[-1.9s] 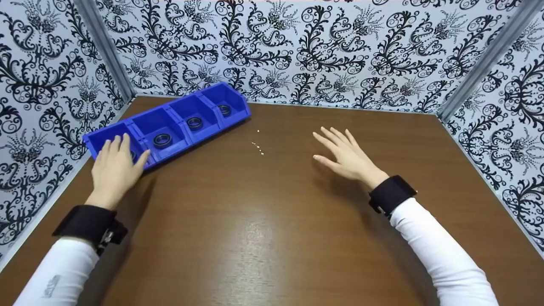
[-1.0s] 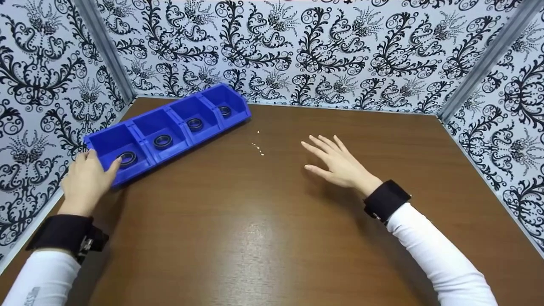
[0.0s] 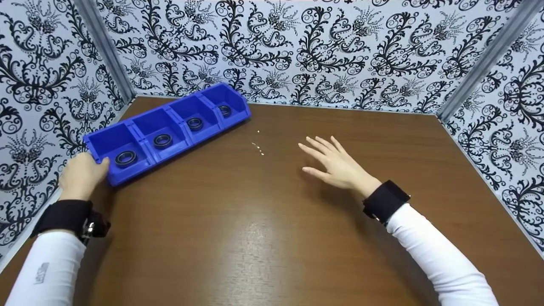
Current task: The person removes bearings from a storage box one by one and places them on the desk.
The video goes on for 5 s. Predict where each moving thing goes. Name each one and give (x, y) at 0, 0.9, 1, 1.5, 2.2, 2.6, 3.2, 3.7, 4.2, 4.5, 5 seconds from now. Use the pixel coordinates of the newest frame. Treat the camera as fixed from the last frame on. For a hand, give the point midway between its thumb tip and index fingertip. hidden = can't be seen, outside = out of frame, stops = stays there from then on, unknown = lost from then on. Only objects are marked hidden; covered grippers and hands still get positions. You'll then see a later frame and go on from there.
blue four-compartment storage box: (171, 128) (171, 129) (171, 129) (171, 129) (174, 131) (176, 133) (181, 134) (186, 136) (191, 138) (194, 139) (200, 141)
left hand: (102, 167) (101, 163) (101, 163) (102, 164) (103, 163) (104, 163) (106, 162) (109, 161) (114, 159) (116, 159) (121, 159)

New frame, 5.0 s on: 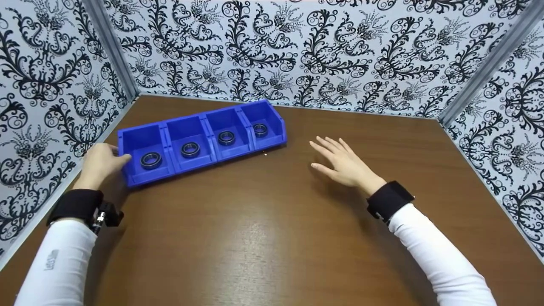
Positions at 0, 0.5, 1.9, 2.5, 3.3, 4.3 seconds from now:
blue four-compartment storage box: (203, 140) (211, 143) (231, 151) (240, 155) (249, 159) (265, 161)
left hand: (125, 156) (132, 156) (154, 160) (164, 165) (170, 169) (186, 165)
right hand: (313, 156) (312, 154) (316, 144) (319, 145) (327, 151) (344, 160)

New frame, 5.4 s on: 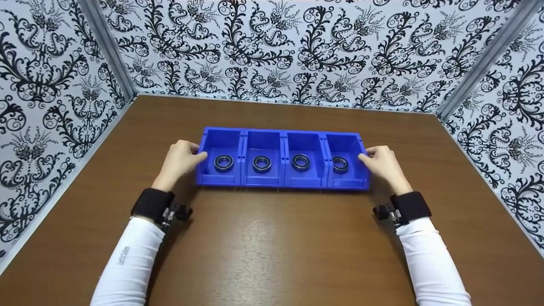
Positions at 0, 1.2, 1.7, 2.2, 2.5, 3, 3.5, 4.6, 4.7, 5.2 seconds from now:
blue four-compartment storage box: (282, 159) (293, 156) stops
left hand: (204, 159) (217, 154) stops
right hand: (362, 159) (372, 158) (373, 157) (372, 158) (373, 153) (363, 153) (353, 160) (346, 167) stops

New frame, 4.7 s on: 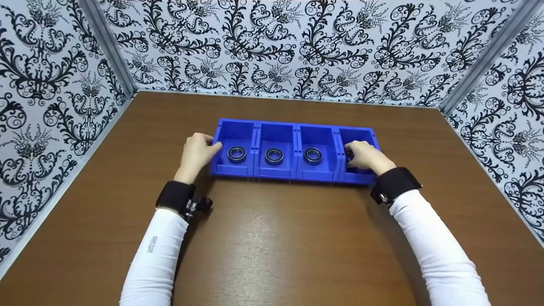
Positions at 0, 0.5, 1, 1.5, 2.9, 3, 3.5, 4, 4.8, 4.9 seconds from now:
black and silver ball bearing: (352, 157) (352, 156) (352, 153) (352, 151) (356, 145) (356, 144) (358, 143) (359, 143) (362, 146) (363, 147)
right hand: (348, 163) (347, 163) (348, 159) (349, 156) (352, 147) (353, 147) (353, 147) (354, 146) (357, 149) (357, 150)

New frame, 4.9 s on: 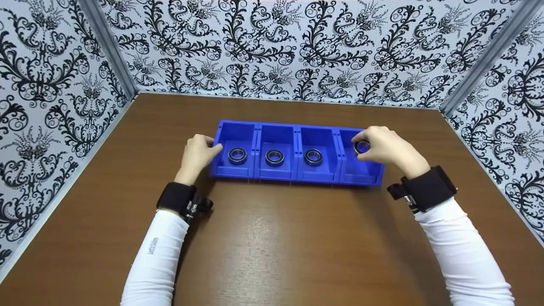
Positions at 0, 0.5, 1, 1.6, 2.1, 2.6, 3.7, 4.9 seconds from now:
black and silver ball bearing: (363, 148) (365, 151) (368, 155) (370, 163) (370, 171) (371, 181) (371, 200) (371, 217)
right hand: (357, 151) (360, 156) (363, 160) (364, 166) (363, 176) (364, 185) (364, 205) (367, 223)

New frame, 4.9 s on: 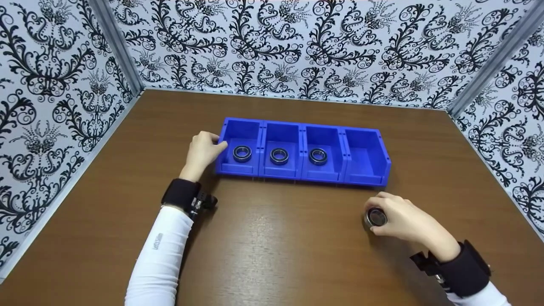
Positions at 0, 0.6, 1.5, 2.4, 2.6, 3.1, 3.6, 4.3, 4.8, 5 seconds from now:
right hand: (372, 224) (369, 228) (369, 227) (367, 228) (367, 227) (367, 227) (367, 227) (367, 214) (362, 197) (360, 191)

